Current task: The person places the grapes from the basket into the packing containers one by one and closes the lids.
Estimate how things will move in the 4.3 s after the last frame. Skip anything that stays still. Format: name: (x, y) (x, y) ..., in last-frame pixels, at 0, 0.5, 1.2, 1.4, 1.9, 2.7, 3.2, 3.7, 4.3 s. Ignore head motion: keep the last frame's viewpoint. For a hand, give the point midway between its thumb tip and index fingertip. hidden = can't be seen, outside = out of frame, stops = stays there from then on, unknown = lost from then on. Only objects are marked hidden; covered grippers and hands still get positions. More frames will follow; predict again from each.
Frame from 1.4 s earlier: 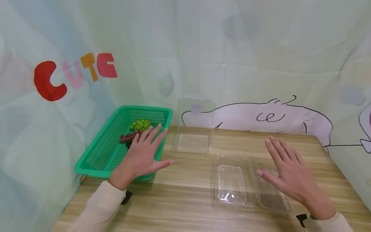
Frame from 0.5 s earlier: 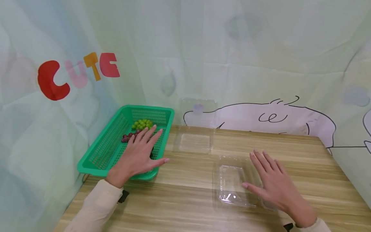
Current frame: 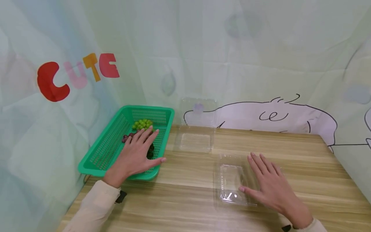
left hand: (155, 144) (153, 144) (148, 142) (146, 141) (142, 137) (138, 133) stops
right hand: (237, 171) (237, 177) stops

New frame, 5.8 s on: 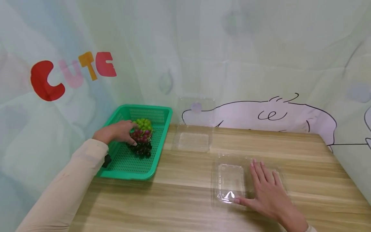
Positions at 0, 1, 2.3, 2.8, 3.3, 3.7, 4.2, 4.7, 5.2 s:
bunch of black grapes: (141, 149) (141, 149) (141, 149) (141, 149) (142, 148) (142, 147) (141, 145) (138, 142) (137, 139)
left hand: (133, 135) (132, 143) (132, 147) (132, 146) (132, 145) (131, 144) (127, 145) (125, 142) (123, 139)

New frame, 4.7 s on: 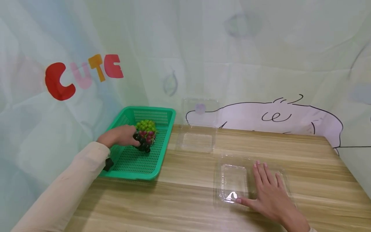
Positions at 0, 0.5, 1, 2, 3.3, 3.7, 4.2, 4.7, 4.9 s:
bunch of black grapes: (142, 142) (142, 139) (141, 137) (141, 132) (143, 130) (146, 130) (152, 130) (160, 133) (165, 135)
left hand: (130, 142) (128, 140) (127, 139) (130, 136) (130, 134) (135, 136) (145, 135) (151, 138) (156, 141)

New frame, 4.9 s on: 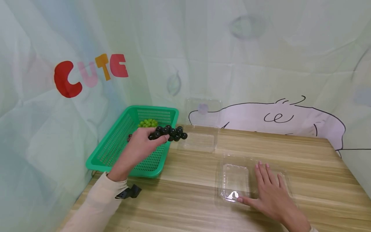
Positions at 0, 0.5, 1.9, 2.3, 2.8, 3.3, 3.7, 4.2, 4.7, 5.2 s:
bunch of black grapes: (169, 133) (177, 136) (204, 148) (209, 153) (215, 158) (219, 160) (223, 160) (229, 161) (233, 163) (236, 165)
left hand: (160, 138) (170, 140) (195, 152) (200, 158) (206, 162) (210, 164) (213, 164) (218, 165) (222, 167) (225, 169)

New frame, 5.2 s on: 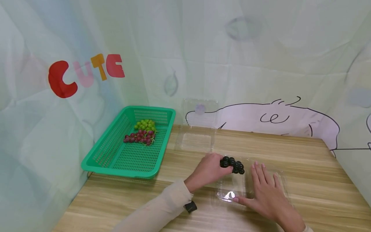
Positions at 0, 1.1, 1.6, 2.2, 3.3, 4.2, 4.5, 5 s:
bunch of black grapes: (232, 165) (240, 165) (241, 168) (242, 170) (242, 178) stops
left hand: (221, 169) (231, 170) (230, 173) (232, 178) (236, 179) (237, 179) (234, 176) (233, 174)

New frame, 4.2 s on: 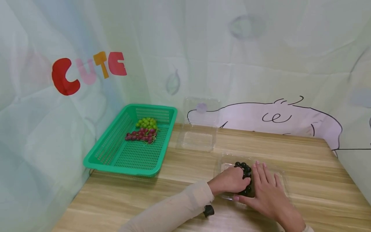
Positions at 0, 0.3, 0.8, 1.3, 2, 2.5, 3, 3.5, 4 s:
left hand: (238, 178) (236, 176) (235, 173) (236, 174) (235, 174) (234, 177) (231, 167) (225, 157) (222, 153)

